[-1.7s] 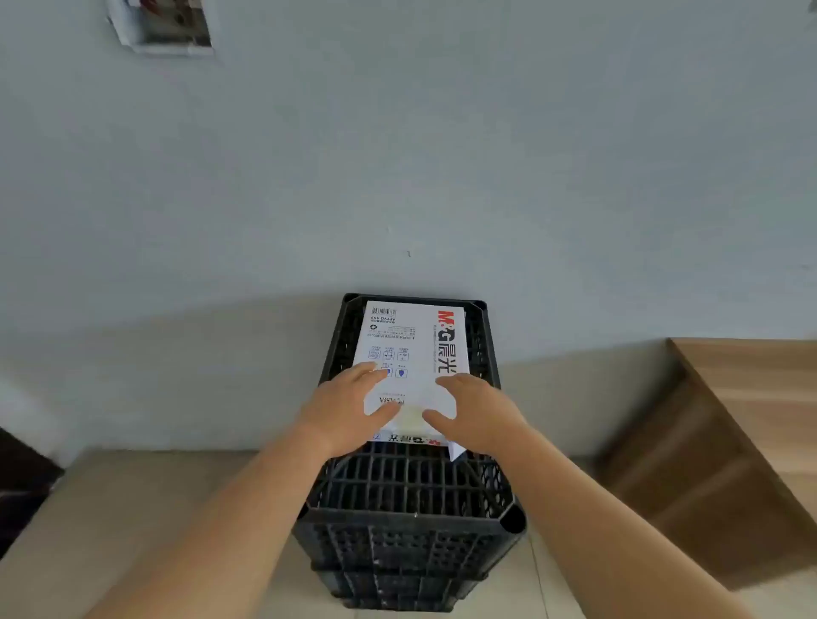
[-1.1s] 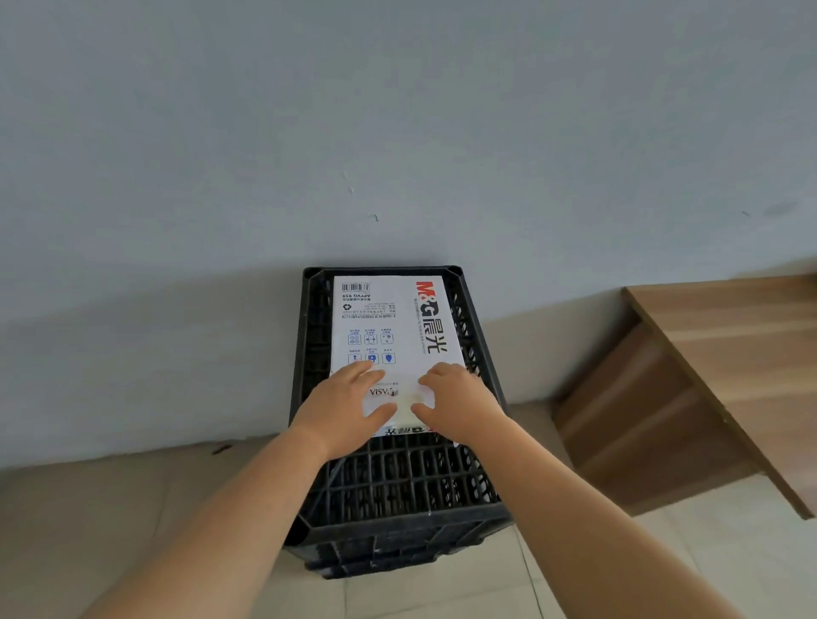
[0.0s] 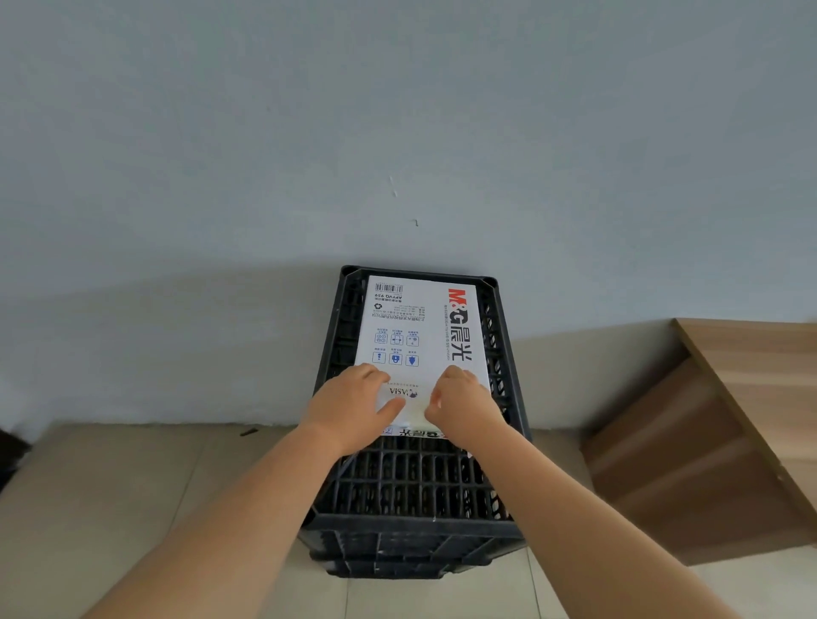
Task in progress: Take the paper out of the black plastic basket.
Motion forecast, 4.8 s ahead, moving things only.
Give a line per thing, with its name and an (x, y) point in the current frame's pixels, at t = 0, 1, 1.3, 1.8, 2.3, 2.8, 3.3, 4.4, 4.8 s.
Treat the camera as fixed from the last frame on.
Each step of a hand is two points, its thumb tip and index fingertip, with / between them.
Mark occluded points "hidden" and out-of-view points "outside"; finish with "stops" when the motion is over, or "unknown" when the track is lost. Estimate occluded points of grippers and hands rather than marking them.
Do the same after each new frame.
left hand: (403, 393)/(391, 369) (403, 423)/(387, 374) (417, 427)/(403, 378) (417, 443)/(408, 380) (414, 431)/(408, 372) (414, 441)/(414, 378) (432, 428)/(427, 398) (416, 445)/(404, 410) (413, 415)/(412, 396)
right hand: (434, 400)/(435, 398) (451, 441)/(464, 391) (472, 456)/(486, 399) (489, 457)/(494, 409) (461, 448)/(464, 407) (487, 457)/(485, 405) (456, 441)/(464, 397) (444, 396)/(452, 355) (444, 397)/(451, 356)

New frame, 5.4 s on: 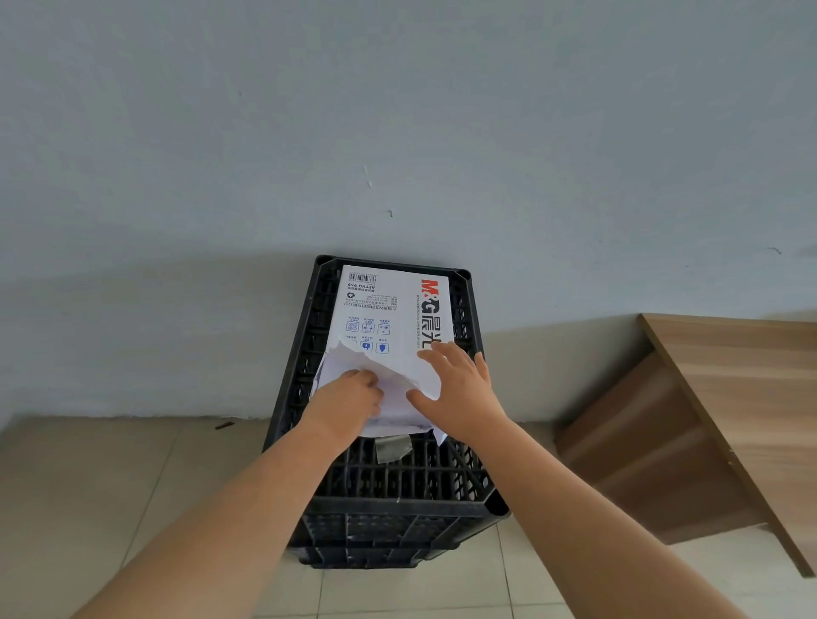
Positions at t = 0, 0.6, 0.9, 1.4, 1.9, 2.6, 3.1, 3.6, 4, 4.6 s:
white M&G paper package: (392, 342) (394, 343) (394, 344) (395, 345) (397, 352) (389, 368) stops
stack of white paper sheets: (391, 416) (391, 416) (391, 416) (393, 417) (387, 428) (392, 442) (391, 458) (385, 460) (378, 489) (390, 570)
left hand: (372, 400)/(376, 397) (379, 392)/(380, 390) (380, 389)/(382, 386) (367, 398)/(376, 395) (354, 460)/(373, 436) (369, 466)/(372, 451) (342, 444)/(325, 418) (329, 450)/(325, 422) (321, 504)/(323, 459) outside/(303, 565)
right hand: (412, 386)/(419, 347) (411, 389)/(420, 349) (411, 388)/(420, 349) (411, 388)/(418, 348) (405, 412)/(416, 365) (453, 443)/(460, 432) (454, 476)/(458, 464) (440, 466)/(437, 441) (447, 515)/(440, 479) (470, 596)/(461, 551)

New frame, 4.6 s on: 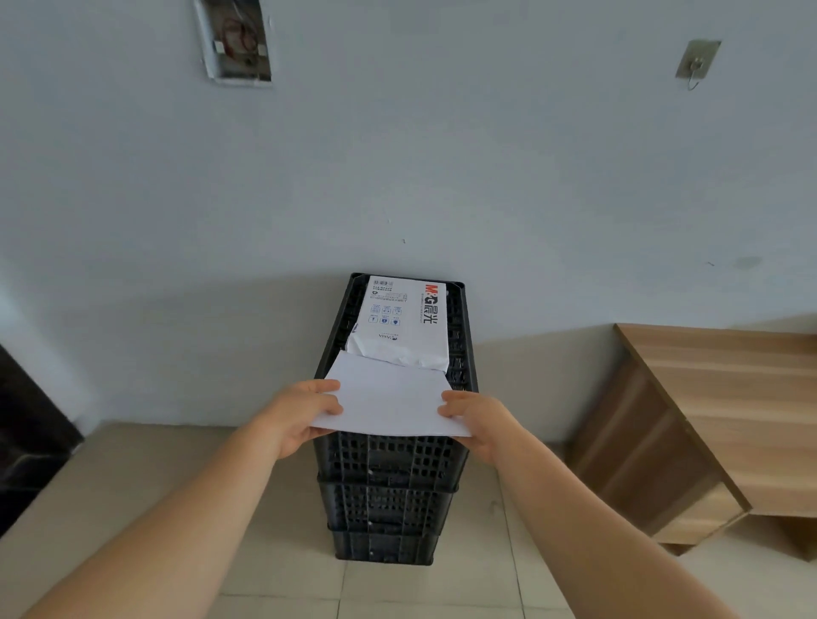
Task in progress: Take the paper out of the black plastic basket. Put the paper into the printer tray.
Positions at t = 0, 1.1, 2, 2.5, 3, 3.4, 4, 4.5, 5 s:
stack of white paper sheets: (391, 394) (496, 330) outside outside outside outside outside outside outside
left hand: (340, 409)/(344, 388) (445, 367)/(448, 321) outside outside outside outside outside outside outside
right hand: (437, 416)/(435, 401) (548, 375)/(553, 338) outside outside outside outside outside outside outside

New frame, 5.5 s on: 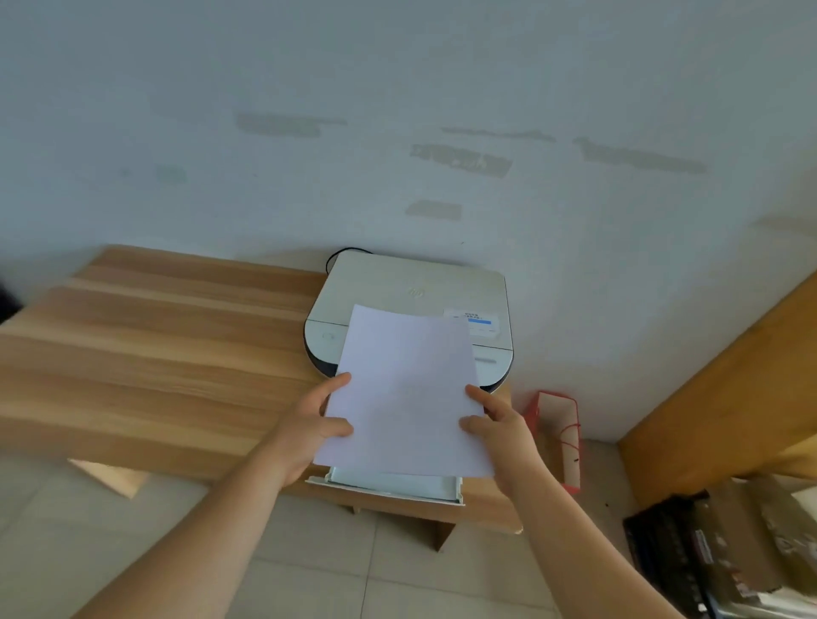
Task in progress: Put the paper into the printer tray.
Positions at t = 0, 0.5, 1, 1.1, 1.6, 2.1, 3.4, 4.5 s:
stack of white paper sheets: (407, 391) (395, 440) (386, 488) (388, 485) (393, 482) (394, 473) (400, 436) (401, 437)
left hand: (353, 431)/(353, 377) (337, 470)/(343, 420) (335, 525)/(342, 469) (336, 523)/(344, 469) (341, 515)/(346, 471) (344, 511)/(345, 471) (357, 449)/(355, 420) (350, 462)/(357, 434)
right hand: (462, 419)/(465, 388) (450, 468)/(454, 438) (437, 525)/(443, 494) (438, 524)/(444, 492) (440, 520)/(445, 490) (440, 514)/(444, 486) (442, 448)/(444, 424) (461, 476)/(454, 455)

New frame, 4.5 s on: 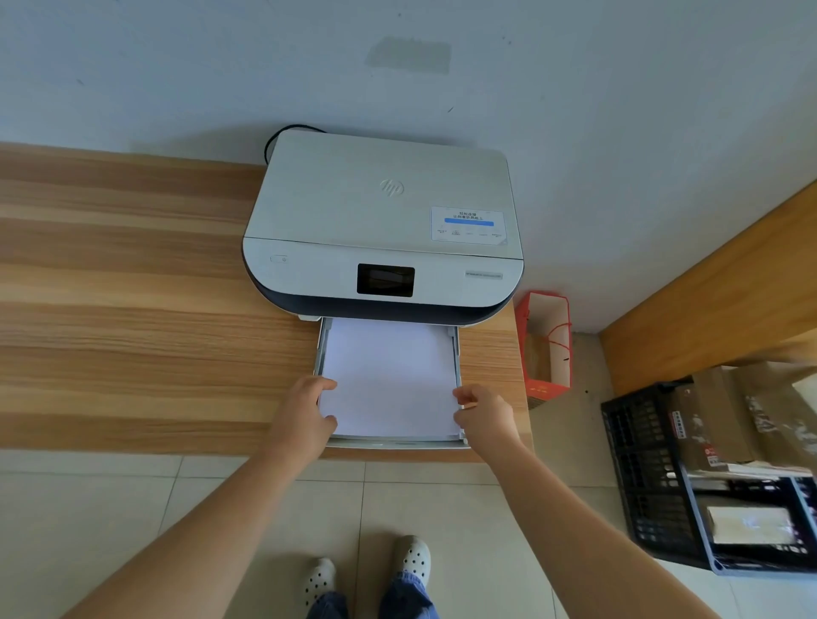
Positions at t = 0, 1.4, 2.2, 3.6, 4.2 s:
left hand: (331, 416)/(335, 380) (354, 427)/(374, 377) (353, 425)/(366, 379) (344, 431)/(373, 379) (348, 433)/(383, 396)
right hand: (466, 415)/(456, 391) (414, 433)/(402, 384) (413, 415)/(406, 381) (407, 439)/(401, 375) (406, 425)/(407, 369)

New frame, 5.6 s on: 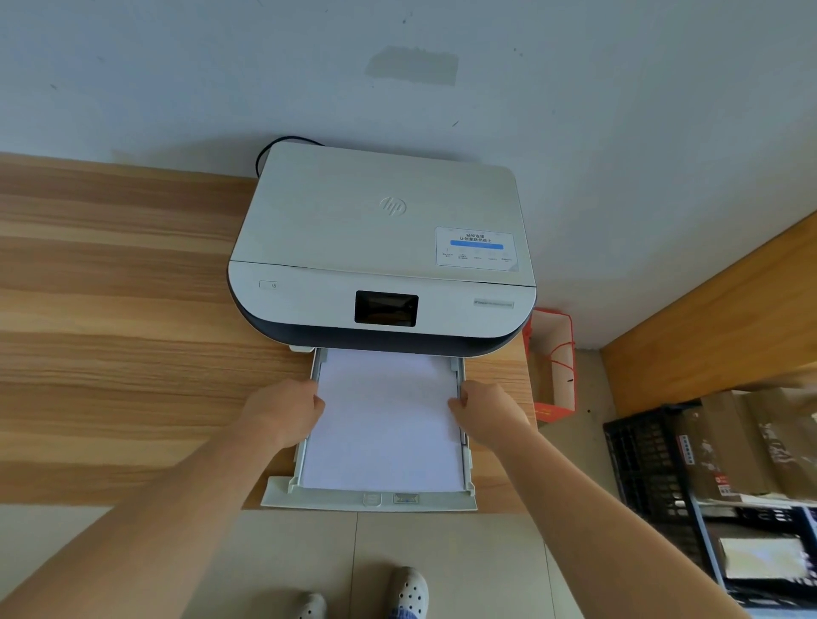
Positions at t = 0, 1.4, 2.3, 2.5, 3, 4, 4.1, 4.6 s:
stack of white paper sheets: (386, 420) (386, 420) (386, 420) (386, 419) (387, 418) (384, 394) (384, 388) (383, 369)
printer paper tray: (384, 430) (384, 430) (385, 432) (386, 431) (386, 430) (383, 402) (384, 396) (382, 377)
left hand: (317, 391)/(310, 409) (315, 390)/(312, 400) (350, 528)/(344, 456) (350, 522)/(345, 447) (349, 512)/(343, 448) (349, 452)/(344, 385) (348, 442)/(344, 375) (337, 396)/(348, 330)
right hand: (458, 397)/(463, 408) (460, 397)/(462, 406) (403, 518)/(415, 433) (405, 513)/(414, 430) (404, 506)/(409, 432) (403, 447)/(420, 367) (403, 437)/(422, 357) (407, 398)/(421, 321)

